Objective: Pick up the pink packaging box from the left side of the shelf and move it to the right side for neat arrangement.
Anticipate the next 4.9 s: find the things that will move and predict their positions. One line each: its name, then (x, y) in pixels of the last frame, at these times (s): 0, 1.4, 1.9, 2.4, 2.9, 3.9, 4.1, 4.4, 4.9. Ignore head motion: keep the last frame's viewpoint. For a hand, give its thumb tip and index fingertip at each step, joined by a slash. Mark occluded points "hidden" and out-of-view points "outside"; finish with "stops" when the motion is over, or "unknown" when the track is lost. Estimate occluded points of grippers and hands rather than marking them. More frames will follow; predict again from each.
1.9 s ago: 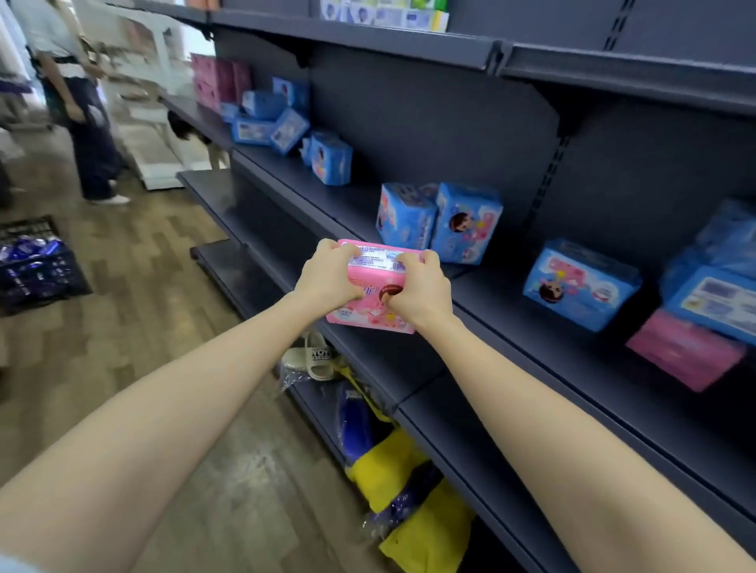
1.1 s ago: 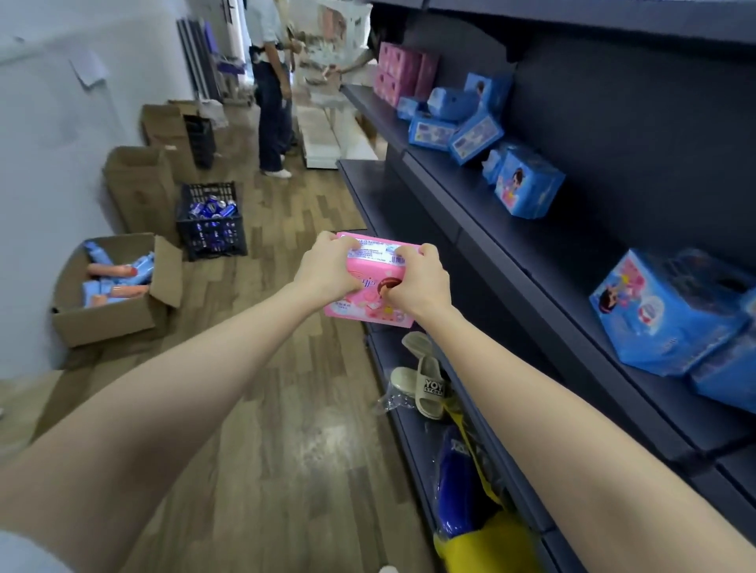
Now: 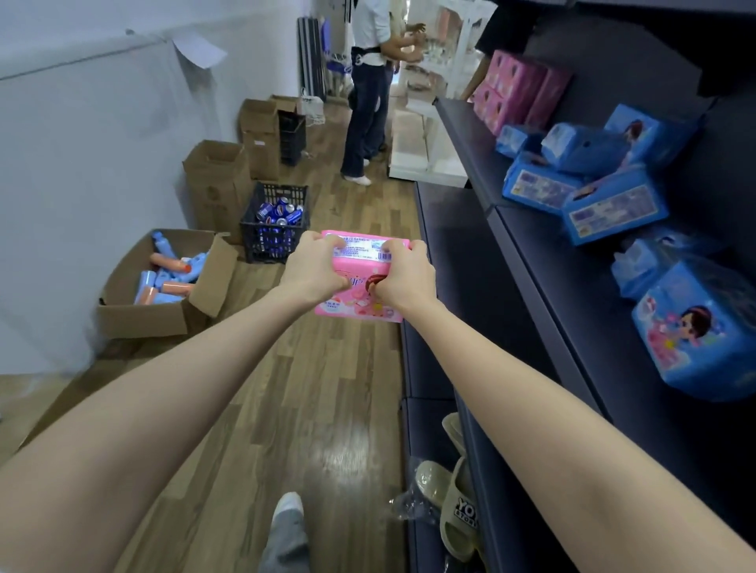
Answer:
pink sanitary pad pack: (360, 276) (364, 139) (374, 125) (367, 103) (379, 94) (446, 85) (449, 85) (453, 86) (458, 89)
left hand: (346, 279)/(340, 238) (357, 136)/(354, 117) (369, 122)/(366, 105) (361, 100)/(362, 85) (373, 93)/(377, 80) (444, 84)/(451, 72) (448, 84)/(456, 72) (451, 86)/(462, 75) (456, 90)/(472, 80)
right hand: (373, 278)/(384, 247) (370, 136)/(377, 122) (379, 122)/(386, 111) (370, 102)/(380, 93) (382, 95)/(392, 87) (450, 87)/(464, 78) (453, 87)/(467, 79) (456, 89)/(471, 80) (463, 92)/(478, 84)

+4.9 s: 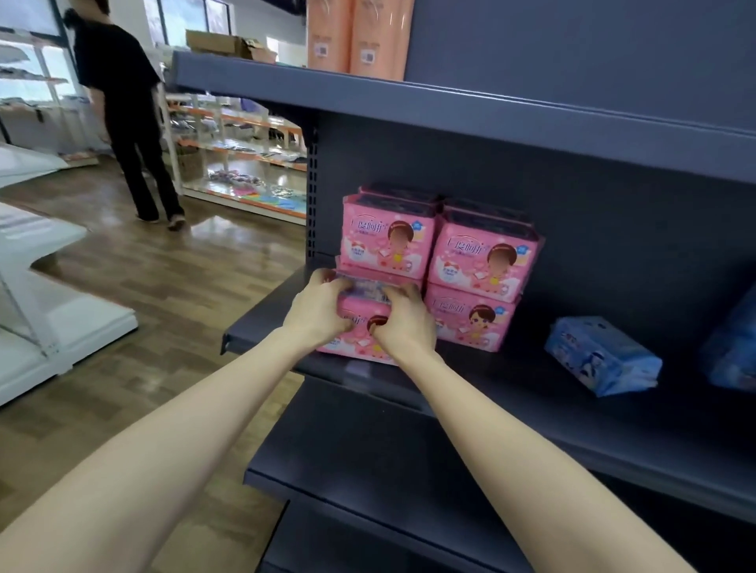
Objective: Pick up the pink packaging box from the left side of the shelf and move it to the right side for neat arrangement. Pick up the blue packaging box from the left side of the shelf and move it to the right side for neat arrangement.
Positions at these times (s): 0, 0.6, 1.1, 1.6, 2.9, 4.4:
left hand: (352, 323)/(351, 279) (352, 319)/(355, 279) (352, 320)/(358, 277) (353, 321)/(358, 279) (532, 393)/(549, 363) outside
right hand: (373, 319)/(382, 284) (378, 316)/(387, 285) (380, 316)/(389, 285) (382, 321)/(390, 284) (571, 414)/(573, 381) outside

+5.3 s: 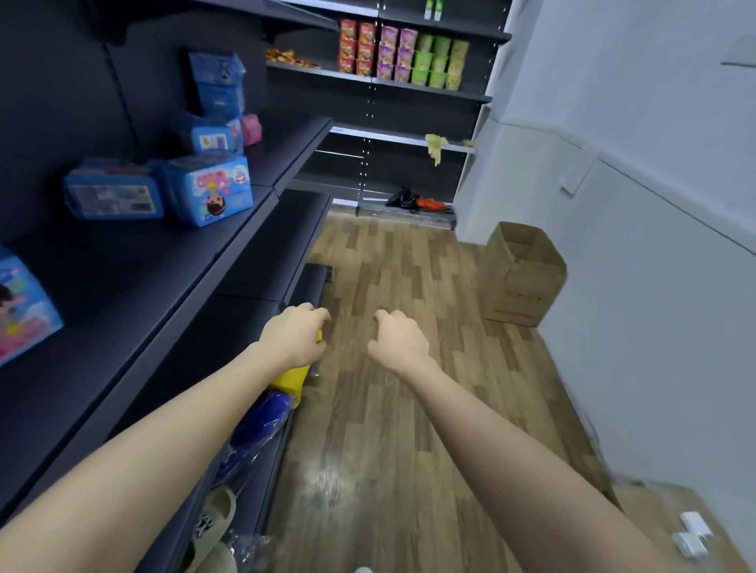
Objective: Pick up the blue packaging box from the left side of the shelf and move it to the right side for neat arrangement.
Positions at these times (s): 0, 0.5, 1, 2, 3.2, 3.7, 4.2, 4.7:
left hand: (323, 338)/(327, 313) (363, 251)/(362, 240) (365, 227)/(364, 223) (345, 167)/(346, 160) (296, 135)/(287, 129) (263, 98)/(252, 90) (239, 94)/(217, 73) (240, 81)/(211, 52)
right hand: (376, 339)/(377, 318) (401, 252)/(400, 241) (396, 229)/(395, 220) (366, 170)/(366, 164) (310, 136)/(303, 130) (274, 109)/(267, 101) (250, 95)/(248, 84) (237, 78)/(230, 54)

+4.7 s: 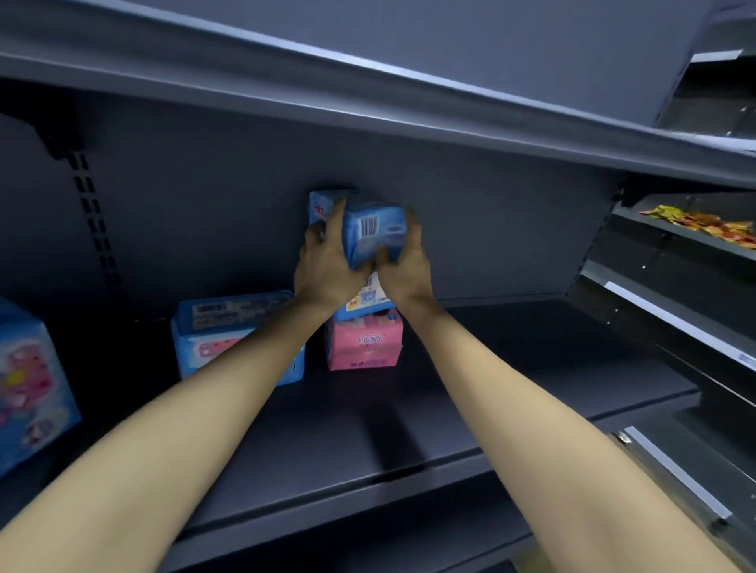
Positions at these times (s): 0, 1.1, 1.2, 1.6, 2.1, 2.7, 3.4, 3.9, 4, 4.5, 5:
pink sanitary pad pack: (364, 339) (364, 339) (364, 339) (364, 339) (364, 339) (364, 339) (364, 339) (364, 339) (364, 339) (364, 339) (366, 321)
small light blue pad pack: (360, 226) (478, 334) (473, 341) (476, 348) stops
blue pad pack with cartoon girl: (361, 295) (361, 295) (361, 295) (361, 295) (364, 271) (399, 261) (564, 315) (547, 347) (544, 346) (549, 350) (549, 350)
left hand: (375, 256)/(337, 196) (463, 344)/(459, 310) (459, 351)/(455, 320) (426, 311)/(428, 287) (357, 299)/(320, 245) (383, 279)/(356, 239) (543, 332)/(534, 284) (536, 345)/(530, 313) (537, 344)/(536, 313) (446, 302)/(442, 275) (366, 329)/(343, 286)
right hand: (381, 248)/(407, 205) (481, 351)/(493, 327) (481, 361)/(486, 339) (449, 324)/(447, 304) (388, 294)/(423, 253) (421, 291)/(451, 257) (584, 345)/(616, 320) (575, 368)/(588, 346) (576, 366)/(583, 344) (463, 316)/(453, 299) (376, 333)/(391, 308)

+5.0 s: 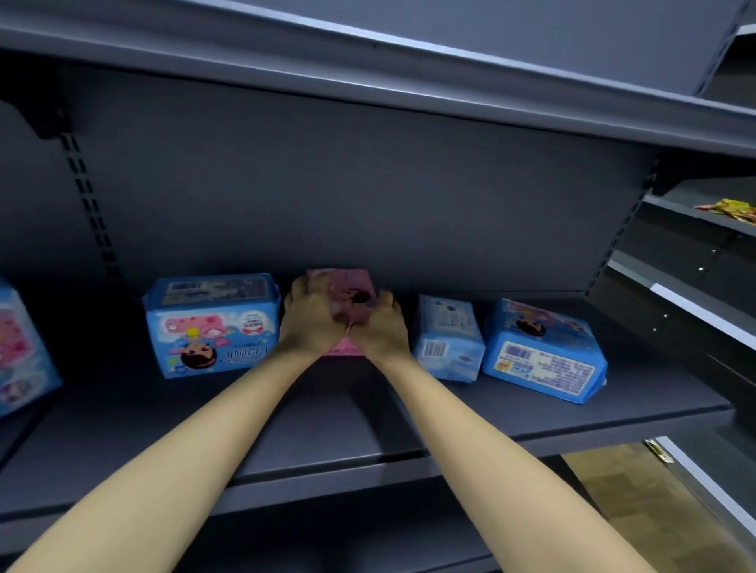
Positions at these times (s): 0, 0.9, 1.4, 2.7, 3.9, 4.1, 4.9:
pink sanitary pad pack: (344, 307) (359, 278) (380, 282) (336, 325) (30, 491) outside hidden
left hand: (343, 315)/(324, 271) (373, 336)/(334, 280) (365, 333)/(350, 280) (321, 325)/(299, 266) (74, 459)/(36, 369) outside unknown
right hand: (352, 320)/(373, 296) (362, 302)/(398, 276) (398, 281)/(424, 258) (400, 314)/(363, 321) (107, 445)/(144, 366) outside unknown

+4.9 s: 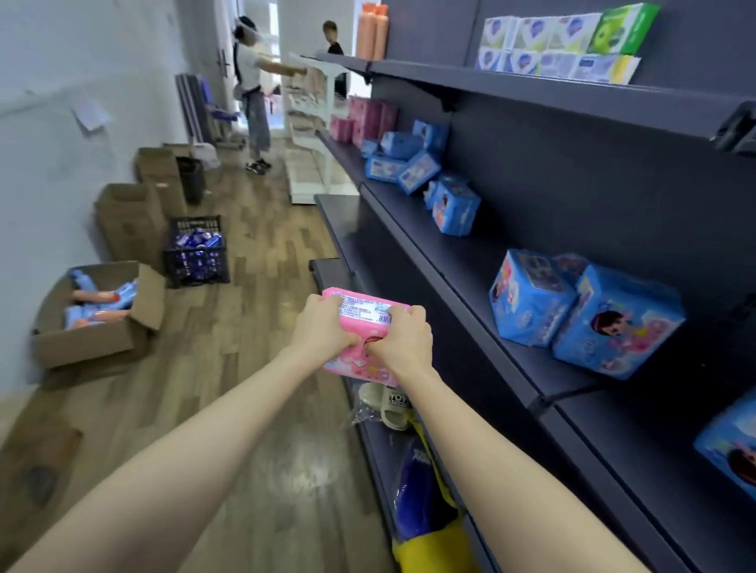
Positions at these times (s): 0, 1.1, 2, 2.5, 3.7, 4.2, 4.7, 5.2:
pink sanitary pad pack: (364, 336) (244, 265) (277, 206) (272, 191) (277, 158) (301, 135) (328, 130) (346, 131)
left hand: (356, 340)/(341, 303) (236, 262)/(223, 239) (273, 202)/(263, 189) (268, 187)/(259, 178) (274, 155)/(271, 148) (299, 133)/(296, 126) (327, 129)/(327, 122) (343, 130)/(347, 123)
right hand: (372, 338)/(388, 315) (249, 264)/(262, 251) (282, 202)/(286, 194) (276, 188)/(279, 181) (279, 156)/(285, 151) (304, 134)/(309, 128) (331, 129)/(337, 124) (345, 132)/(355, 128)

